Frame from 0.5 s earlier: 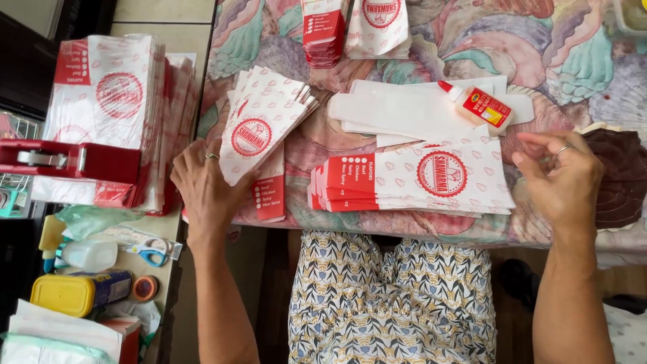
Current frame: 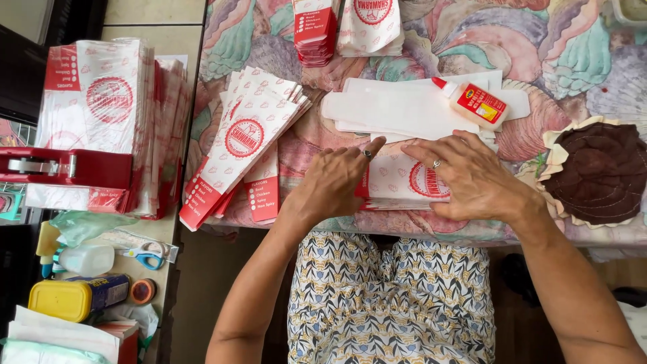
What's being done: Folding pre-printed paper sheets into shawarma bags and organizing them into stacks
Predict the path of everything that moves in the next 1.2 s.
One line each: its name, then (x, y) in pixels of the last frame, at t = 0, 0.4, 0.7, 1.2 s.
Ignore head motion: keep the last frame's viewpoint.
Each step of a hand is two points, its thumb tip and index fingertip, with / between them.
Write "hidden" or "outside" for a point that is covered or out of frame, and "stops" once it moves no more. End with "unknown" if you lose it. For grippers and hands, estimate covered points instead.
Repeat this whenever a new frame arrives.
left hand: (350, 199)/(379, 137) (350, 206)/(385, 148) (351, 207)/(376, 161) (399, 207)/(387, 155)
right hand: (434, 215)/(406, 148) (433, 222)/(405, 150) (441, 220)/(405, 154) (405, 199)/(400, 154)

